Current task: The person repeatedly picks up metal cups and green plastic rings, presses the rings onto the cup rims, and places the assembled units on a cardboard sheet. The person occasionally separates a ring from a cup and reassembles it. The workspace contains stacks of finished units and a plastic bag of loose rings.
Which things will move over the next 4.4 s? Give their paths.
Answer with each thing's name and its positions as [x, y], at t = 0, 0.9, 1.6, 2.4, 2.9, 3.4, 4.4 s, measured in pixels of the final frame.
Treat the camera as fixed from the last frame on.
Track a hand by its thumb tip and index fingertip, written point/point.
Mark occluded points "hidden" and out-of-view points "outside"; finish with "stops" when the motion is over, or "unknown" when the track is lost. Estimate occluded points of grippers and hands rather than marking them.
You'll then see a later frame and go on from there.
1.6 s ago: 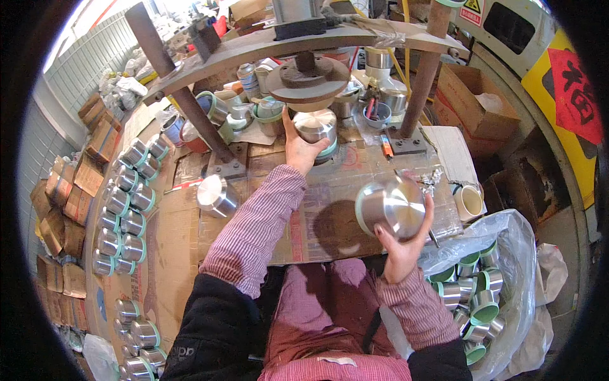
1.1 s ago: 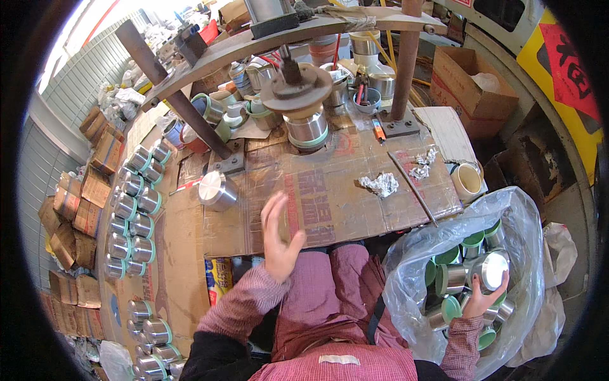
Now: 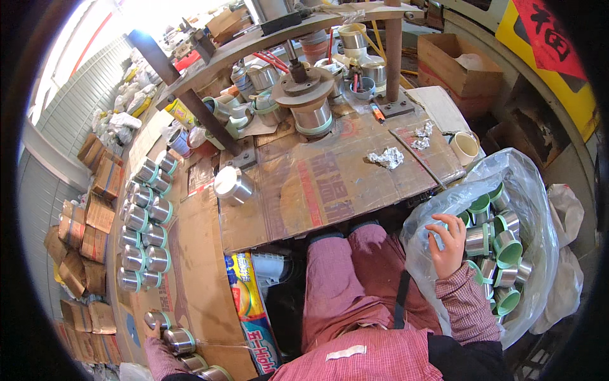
steel cup with green rim: [312, 117] [312, 117] [312, 117] [315, 108] [453, 203] [503, 250] hidden
steel cup with green rim: hidden hidden [279, 215] [268, 149] [310, 115] stops
left hand: [159, 322]/[143, 316] [192, 290]/[167, 270] [285, 237]/[272, 194] [278, 159]/[232, 148] [320, 125]/[280, 110] [339, 232]/[326, 208] [172, 328]/[158, 327]
right hand: [432, 238]/[430, 229] [400, 243]/[396, 238] [350, 223]/[356, 220] [302, 119]/[340, 88] [446, 225]/[484, 193] [500, 259]/[507, 246] [410, 240]/[424, 252]

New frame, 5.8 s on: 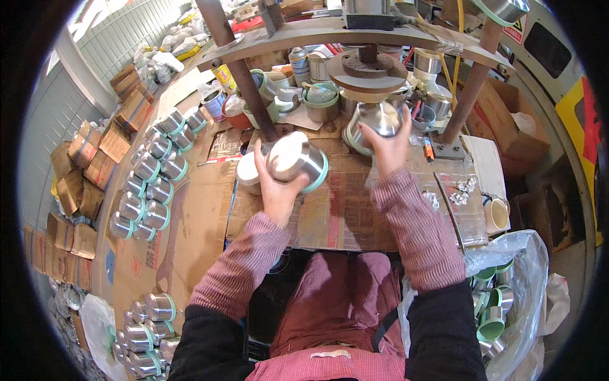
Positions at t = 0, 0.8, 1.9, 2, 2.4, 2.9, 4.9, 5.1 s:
steel cup with green rim: [373, 124] [443, 286] hidden hidden hidden hidden hidden hidden
steel cup with green rim: [297, 161] [364, 129] stops
clear plastic bag of cups: [495, 300] [495, 300] [495, 300] [479, 314] [471, 317] [479, 309] stops
left hand: [308, 179]/[260, 141] [346, 207]/[325, 165] [375, 304]/[389, 297] [401, 306]/[417, 295] [412, 285]/[422, 267] [384, 291]/[394, 282] [298, 246]/[268, 194] [297, 247]/[265, 195]
right hand: [360, 130]/[402, 108] [421, 304]/[469, 282] [525, 296]/[543, 287] [521, 281]/[536, 272] [498, 285]/[506, 275] [515, 365]/[496, 359] [362, 231]/[369, 253] [346, 227]/[348, 242]

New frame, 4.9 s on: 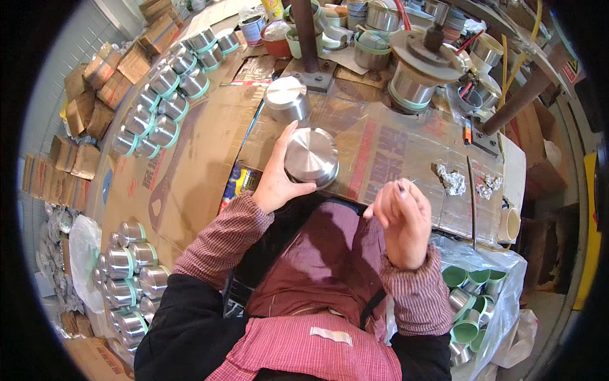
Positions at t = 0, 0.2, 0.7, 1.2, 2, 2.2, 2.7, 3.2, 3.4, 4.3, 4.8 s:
steel cup with green rim: [411, 90] [411, 90] [411, 90] [437, 114] [476, 308] [473, 301] hidden hidden hidden hidden hidden
steel cup with green rim: [311, 157] [311, 156] [320, 150] [379, 71] [413, 88] [413, 88] [413, 88] [413, 88] [413, 88] [408, 82] [404, 77]
steel cup shell: hidden hidden hidden hidden hidden hidden [116, 264] [127, 229] [210, 192] [331, 114] [362, 64]
green plastic cup liner: hidden hidden hidden hidden hidden hidden [129, 268] [140, 228] [232, 191] [350, 135] [375, 88]
left hand: [313, 188]/[295, 125] [312, 189]/[291, 125] [327, 180]/[289, 110] [389, 86]/[343, 46] [360, 212]/[363, 175] [318, 230]/[326, 217] [148, 230]/[147, 222] [138, 244]/[114, 213] [213, 215]/[197, 161] [328, 143]/[301, 85] [369, 79]/[328, 46]
right hand: [398, 187]/[397, 214] [375, 180]/[372, 197] [408, 108]/[446, 102] [430, 118]/[463, 112] [454, 317]/[475, 306] [454, 308]/[467, 297] [406, 263]/[409, 285] [386, 261]/[395, 280] [374, 257]/[386, 274] [392, 85]/[435, 78] [389, 87]/[428, 72]

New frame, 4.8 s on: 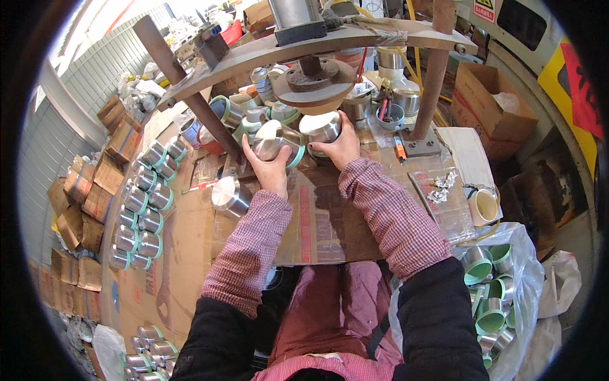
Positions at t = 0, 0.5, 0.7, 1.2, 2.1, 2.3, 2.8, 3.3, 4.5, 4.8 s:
steel cup with green rim: [321, 130] [365, 212] [366, 236] [366, 256] [380, 290] [413, 294] hidden hidden hidden hidden
steel cup shell: [274, 143] [326, 131] [325, 133] [328, 138] [328, 138] [328, 138] [328, 138] [328, 138] [329, 128] [327, 130]
green plastic cup liner: [297, 155] [339, 153] [338, 154] [330, 153] [330, 153] [330, 153] [330, 153] [330, 153] [325, 150] [330, 153]
steel cup with green rim: hidden hidden hidden hidden hidden hidden hidden hidden [286, 213] [290, 170]
left hand: [290, 150]/[247, 135] [340, 145]/[298, 112] [331, 152]/[297, 123] [358, 299]/[348, 217] [370, 323]/[358, 263] [381, 329]/[390, 319] [377, 350]/[368, 345] [203, 328]/[195, 320] [294, 239]/[271, 190] [304, 184]/[260, 150]
right hand: [312, 146]/[343, 112] [346, 243]/[386, 193] [355, 260]/[395, 217] [361, 275]/[354, 274] [389, 300]/[386, 284] [421, 306]/[415, 296] [503, 334]/[511, 326] [430, 280]/[439, 294] [320, 138]/[361, 108] [335, 138]/[369, 115]

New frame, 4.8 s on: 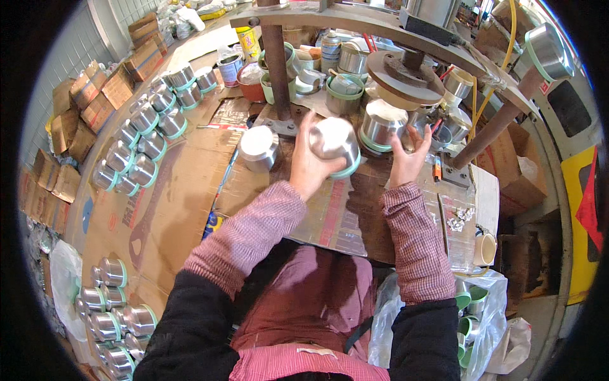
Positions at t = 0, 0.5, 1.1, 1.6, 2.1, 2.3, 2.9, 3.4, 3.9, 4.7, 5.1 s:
steel cup shell: [384, 123] [409, 144] [429, 200] [399, 222] [387, 232] [383, 233] [367, 239] [363, 242] [414, 233] [363, 211] [308, 168]
green plastic cup liner: [374, 145] [384, 158] [404, 206] [376, 227] [362, 240] [358, 241] [344, 247] [338, 249] [316, 239] [265, 226] [224, 217]
steel cup with green rim: [334, 146] [352, 113] [381, 131] stops
left hand: [342, 164]/[312, 113] [366, 128]/[323, 88] [386, 171]/[359, 123] [389, 262]/[370, 185] [375, 274]/[362, 200] [371, 275]/[356, 202] [359, 280]/[343, 210] [355, 280]/[335, 213] [275, 238]/[317, 213] [241, 225]/[291, 209] [208, 228]/[253, 203]
right hand: [386, 133]/[422, 126] [396, 151]/[425, 141] [435, 219]/[426, 202] [409, 238]/[401, 216] [395, 247]/[395, 225] [390, 250]/[395, 224] [371, 254]/[382, 226] [377, 255]/[379, 231] [439, 250]/[418, 222] [398, 221]/[361, 198] [333, 175]/[302, 180]

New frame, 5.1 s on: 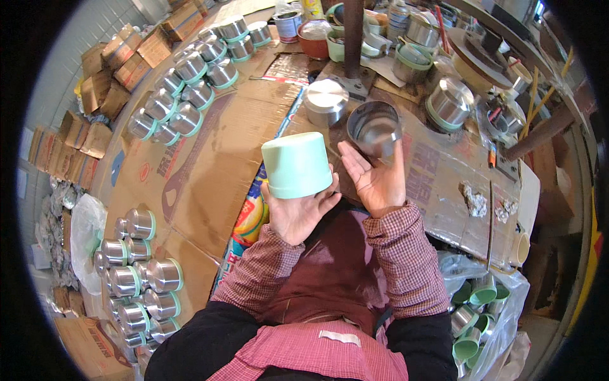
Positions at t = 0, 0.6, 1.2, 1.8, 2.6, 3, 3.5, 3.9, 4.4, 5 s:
steel cup shell: [375, 130] [364, 122] stops
green plastic cup liner: [297, 165] [269, 51] [274, 48] [283, 52] stops
steel cup with green rim: [139, 224] [139, 224] [139, 224] [139, 224] [139, 224] [139, 224] [139, 224] [139, 224] [154, 215] [205, 197]
thin red and white pen: [276, 80] hidden hidden [256, 84] [230, 167] [136, 199] [135, 208] [92, 210] hidden hidden
left hand: [263, 179]/[313, 158] [282, 65]/[248, 53] [290, 62]/[260, 54] [290, 70]/[259, 67] [237, 165]/[234, 178] [144, 198]/[137, 200] [147, 218]/[143, 212] [97, 203]/[99, 204] [162, 221]/[144, 191] [208, 214]/[175, 168]
right hand: [399, 141]/[364, 142] [403, 170]/[400, 161] [380, 179]/[379, 169] [393, 206]/[390, 199] [395, 225]/[392, 217] [389, 235]/[384, 229] [375, 246]/[369, 240] [372, 246]/[367, 240] [359, 255]/[354, 247] [436, 130]/[470, 126]

